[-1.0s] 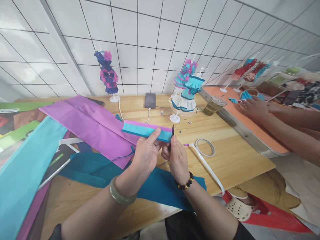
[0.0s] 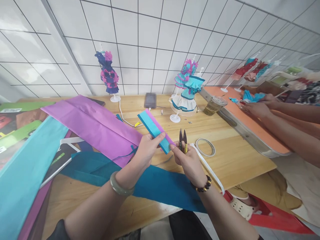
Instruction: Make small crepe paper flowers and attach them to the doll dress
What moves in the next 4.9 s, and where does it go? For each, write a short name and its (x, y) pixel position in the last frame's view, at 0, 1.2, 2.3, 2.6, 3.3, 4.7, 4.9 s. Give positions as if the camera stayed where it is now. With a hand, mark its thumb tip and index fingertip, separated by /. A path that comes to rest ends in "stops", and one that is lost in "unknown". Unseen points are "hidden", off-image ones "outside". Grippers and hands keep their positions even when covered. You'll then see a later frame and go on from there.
yellow-handled thread snips: (183, 141) (177, 150) (172, 153) stops
left hand: (166, 134)/(167, 137) (166, 138)/(164, 135) (166, 141)/(164, 137) stops
right hand: (173, 145)/(172, 149) (181, 147)/(172, 154) (175, 149)/(170, 159) stops

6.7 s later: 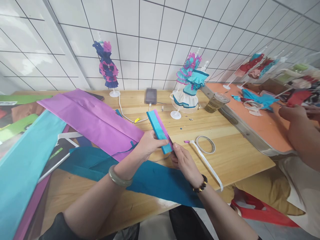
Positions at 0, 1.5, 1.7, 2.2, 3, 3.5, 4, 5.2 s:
turquoise and purple layered paper strip: (159, 131) (161, 133) (163, 134) (163, 135) (163, 134) (161, 134) (161, 136) (166, 142)
left hand: (170, 142)/(169, 136) (168, 138)/(169, 135) (169, 140)/(169, 135) (170, 139)/(169, 135) (169, 139)/(168, 136) (166, 134)/(167, 132) (166, 136)/(164, 129) (171, 142)/(171, 135)

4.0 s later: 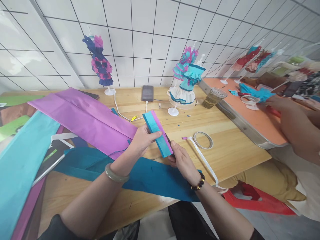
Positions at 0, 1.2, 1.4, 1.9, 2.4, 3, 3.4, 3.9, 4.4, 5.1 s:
turquoise and purple layered paper strip: (158, 133) (163, 140) (163, 140) (162, 141) (165, 144) (165, 144) (163, 145) (164, 146) (166, 148) (166, 149)
left hand: (163, 133)/(161, 127) (168, 140)/(168, 132) (168, 140)/(167, 130) (164, 134)/(163, 128) (168, 137)/(166, 133) (168, 137)/(166, 133) (164, 133)/(163, 128) (165, 134)/(162, 128) (167, 137)/(164, 131) (167, 135)/(164, 132)
right hand: (172, 142)/(173, 154) (173, 142)/(173, 153) (173, 142)/(172, 154) (172, 143)/(172, 154) (173, 141)/(170, 151) (172, 141)/(170, 151) (171, 142)/(169, 152) (172, 142)/(169, 152) (172, 141)/(168, 150) (171, 141)/(170, 152)

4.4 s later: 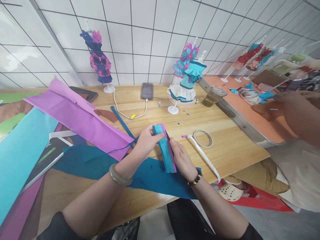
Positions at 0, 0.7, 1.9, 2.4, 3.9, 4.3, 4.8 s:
turquoise and purple layered paper strip: (166, 147) (166, 147) (168, 154) (168, 154) (170, 155) (166, 150) (161, 148)
yellow-handled thread snips: (169, 138) (168, 138) (168, 138) (169, 138) (173, 137) (171, 119) (165, 117)
left hand: (166, 135)/(164, 129) (166, 133)/(164, 130) (167, 136)/(164, 125) (168, 136)/(166, 126) (169, 137)/(165, 125) (162, 131)/(158, 121) (157, 129)/(153, 120)
right hand: (171, 140)/(167, 148) (171, 139)/(169, 150) (171, 139)/(166, 147) (171, 138)/(165, 146) (177, 134)/(171, 143) (171, 121)/(171, 125) (192, 127)/(191, 121)

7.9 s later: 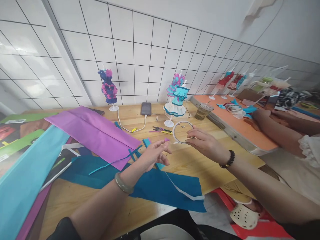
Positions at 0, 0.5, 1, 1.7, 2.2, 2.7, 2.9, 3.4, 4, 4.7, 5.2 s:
turquoise and purple layered paper strip: (152, 151) (152, 151) (152, 151) (152, 151) (152, 151) (152, 151) (152, 151) (152, 151) (153, 156) (149, 139) (156, 140)
thin white tape roll: (183, 132) (181, 138) (187, 140) (200, 134) (198, 130) stops
long white tape strip with purple tip: (176, 186) (172, 182) (173, 182) (176, 180) (171, 185) (174, 170) (181, 166) (207, 141) stops
left hand: (167, 143)/(170, 143) (162, 140)/(164, 150) (165, 142)/(164, 153) (175, 153)/(169, 143) (177, 159)/(174, 147) (182, 164)/(173, 142) (176, 154)/(170, 136) (144, 139)/(144, 127) (142, 136)/(138, 125) (150, 134)/(145, 128) (152, 134)/(148, 130)
right hand: (191, 143)/(187, 145) (189, 150)/(183, 152) (193, 154)/(187, 154) (202, 146)/(199, 146) (203, 135)/(200, 134) (183, 161)/(175, 153) (190, 151)/(185, 151) (217, 142)/(217, 134) (162, 159)/(160, 147) (160, 146)/(158, 141) (160, 144)/(159, 140)

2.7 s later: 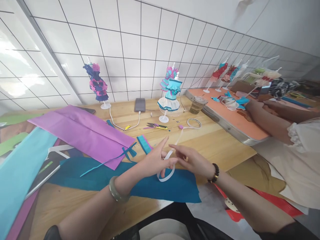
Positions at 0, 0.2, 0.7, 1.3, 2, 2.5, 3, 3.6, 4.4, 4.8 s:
turquoise and purple layered paper strip: (147, 147) (147, 147) (147, 147) (144, 154) (139, 136) (147, 137) (147, 137) (147, 134) (143, 130) (145, 126)
long white tape strip with purple tip: (167, 167) (175, 162) (200, 135) stops
left hand: (176, 159)/(167, 138) (169, 150)/(164, 132) (137, 136)/(137, 124) (135, 134)/(131, 122) (143, 131)/(138, 125) (145, 131)/(142, 127) (139, 128)/(141, 129) (136, 125)/(143, 128) (145, 131)/(146, 131) (152, 139)/(147, 129)
right hand: (178, 156)/(169, 149) (185, 146)/(180, 146) (211, 135)/(211, 127) (157, 155)/(155, 143) (154, 142)/(152, 137) (153, 141)/(153, 137) (154, 141)/(151, 140) (155, 140)/(152, 137) (156, 142)/(152, 139) (155, 139)/(154, 136)

